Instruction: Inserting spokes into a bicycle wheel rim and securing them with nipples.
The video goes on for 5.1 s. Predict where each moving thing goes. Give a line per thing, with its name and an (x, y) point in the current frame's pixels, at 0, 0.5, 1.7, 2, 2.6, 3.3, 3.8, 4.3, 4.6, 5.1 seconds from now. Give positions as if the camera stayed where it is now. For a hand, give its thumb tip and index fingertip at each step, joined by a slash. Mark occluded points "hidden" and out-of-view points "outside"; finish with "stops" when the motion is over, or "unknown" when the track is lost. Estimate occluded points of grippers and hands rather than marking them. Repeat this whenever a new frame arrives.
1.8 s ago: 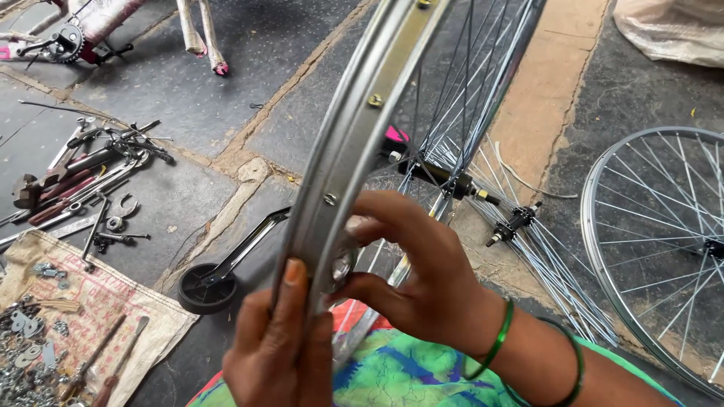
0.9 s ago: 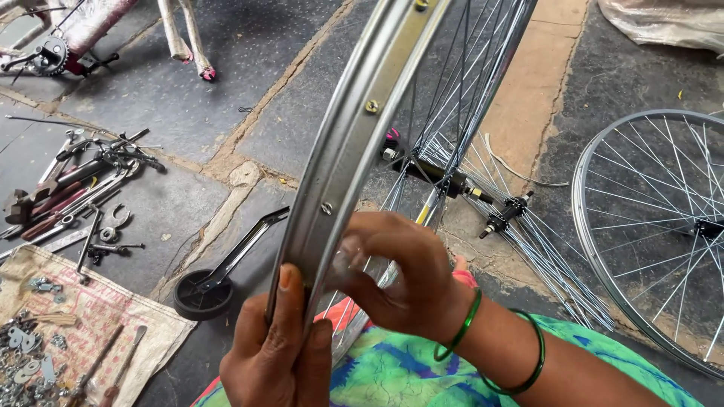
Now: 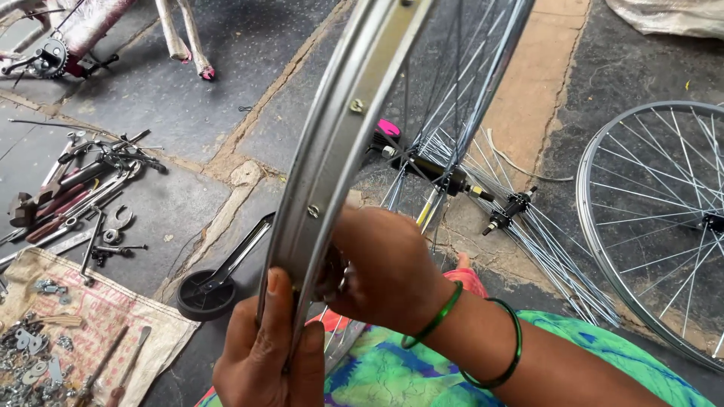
silver spoked bicycle wheel with yellow sticker: (390, 158) (398, 163) (386, 160) (395, 163) (396, 179) (442, 207) (431, 209) (382, 167) (395, 167) (412, 174)
round metal spoke wrench: (335, 271) (333, 272) (319, 275) (331, 283) (581, 263) hidden hidden hidden hidden hidden
left hand: (312, 322)/(276, 272) (313, 325)/(280, 278) (303, 321)/(264, 272) (312, 321)/(274, 273) (331, 378)/(283, 284) (388, 287)/(376, 274) (363, 217)/(303, 147) (309, 192)/(313, 160) (352, 237)/(334, 185) (355, 223)/(345, 206)
right hand: (308, 270)/(314, 240) (331, 295)/(336, 283) (307, 298)/(301, 231) (338, 300)/(338, 274) (586, 298)/(609, 279) unknown

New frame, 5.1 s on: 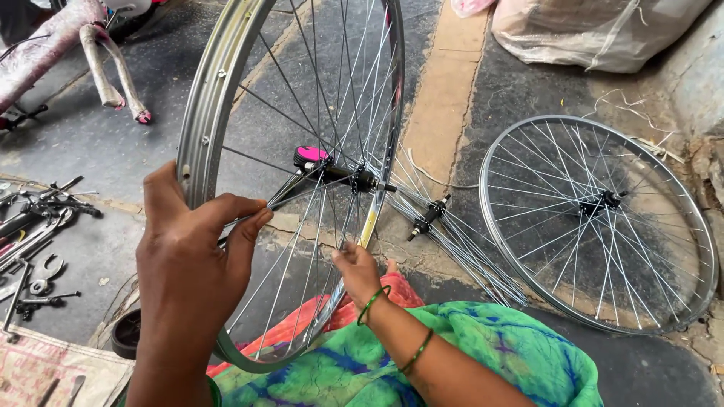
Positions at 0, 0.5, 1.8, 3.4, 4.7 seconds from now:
silver spoked bicycle wheel with yellow sticker: (303, 175) (295, 176) (314, 189) (294, 211) (268, 207)
left hand: (262, 215)/(254, 203) (262, 215)/(250, 200) (271, 259)/(298, 238) (276, 263)/(301, 238) (213, 221)/(238, 196)
right hand: (333, 253)/(342, 242) (332, 273)/(342, 254) (310, 239)/(296, 224) unknown

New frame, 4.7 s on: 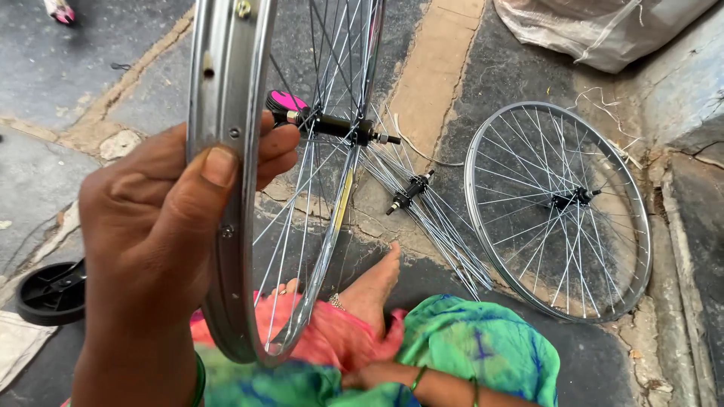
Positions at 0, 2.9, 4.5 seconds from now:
silver spoked bicycle wheel with yellow sticker: (296, 141) (329, 124) (310, 144)
left hand: (219, 147)/(250, 118) outside (284, 180)/(315, 147)

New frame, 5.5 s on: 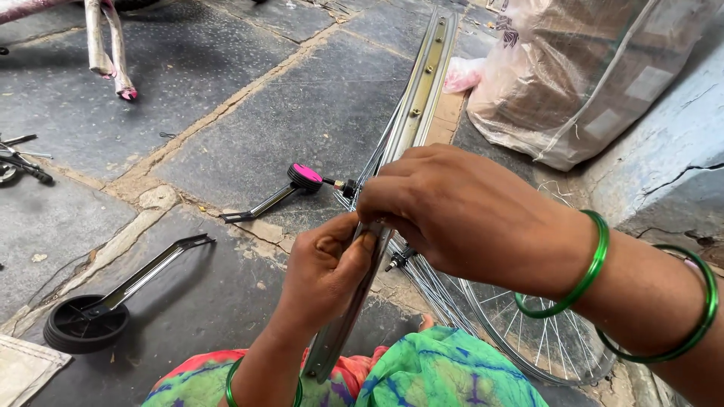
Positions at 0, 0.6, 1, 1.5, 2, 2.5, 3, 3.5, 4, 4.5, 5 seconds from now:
silver spoked bicycle wheel with yellow sticker: (393, 170) (391, 164) (388, 171) (374, 168) (349, 198) (361, 187) (358, 171) (366, 174) (369, 175) (373, 174) (379, 174)
left hand: (371, 240)/(383, 228) (368, 247)/(366, 256) (360, 250)/(358, 260) (351, 257)/(343, 254) (332, 238)/(320, 228) (330, 251)/(329, 231) (324, 250)/(324, 234) (331, 255)/(332, 235) (335, 249)/(330, 235) (341, 254)/(345, 235) (337, 253)/(323, 228)
right hand: (387, 229)/(378, 221) (364, 247)/(357, 235) (358, 252)/(354, 235) (337, 249)/(341, 235) (374, 203)/(364, 192) (333, 249)/(325, 231) (338, 245)/(329, 221) (337, 247)/(350, 239) (345, 242)/(339, 232) (347, 251)/(351, 227) (352, 246)/(371, 245)

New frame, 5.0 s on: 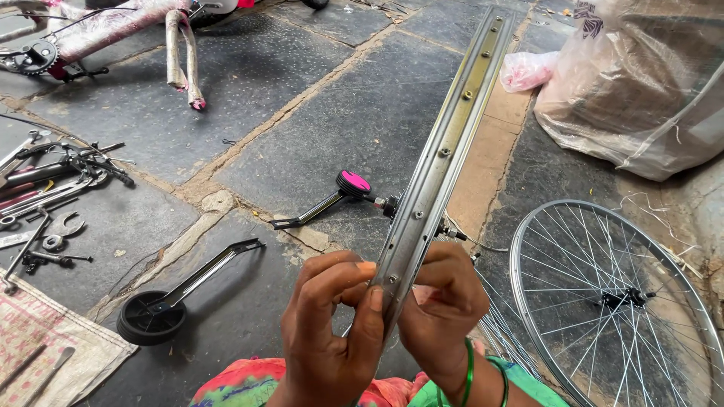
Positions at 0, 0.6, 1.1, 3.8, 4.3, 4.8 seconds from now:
silver spoked bicycle wheel with yellow sticker: (423, 203) (423, 207) (409, 212) (422, 233) (414, 236) (418, 225)
left hand: (375, 290)/(360, 265) (371, 295)/(355, 267) (362, 293)/(339, 259) (375, 301)/(383, 274) (385, 296)/(399, 271) (395, 308)/(410, 281)
right hand: (393, 277)/(413, 278) (392, 281)/(402, 276) (394, 280)/(379, 268) outside unknown

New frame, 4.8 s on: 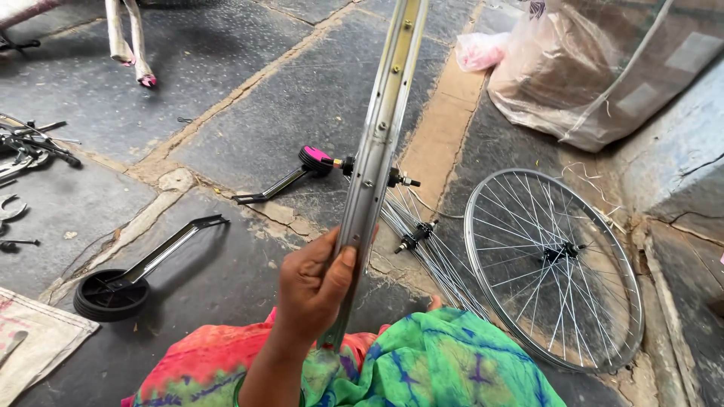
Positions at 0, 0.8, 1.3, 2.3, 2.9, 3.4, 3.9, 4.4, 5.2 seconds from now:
silver spoked bicycle wheel with yellow sticker: (370, 172) (388, 169) (376, 166) (367, 170) (371, 172) (375, 172) (368, 171) (356, 162) (395, 151)
left hand: (350, 250)/(364, 226) (364, 259)/(373, 244) (357, 266)/(365, 264) (349, 262)/(363, 254) (352, 265)/(364, 261) (362, 284)/(364, 256) (347, 281)/(345, 261) (333, 261)/(317, 239) (355, 259)/(348, 246)
right hand: (615, 397)/(605, 386) (411, 294)/(395, 275) (352, 270)/(340, 245) (354, 260)/(314, 222) (350, 265)/(318, 223) (334, 283)/(309, 235) (314, 292)/(288, 245) (369, 244)/(357, 218) (342, 247)/(349, 228)

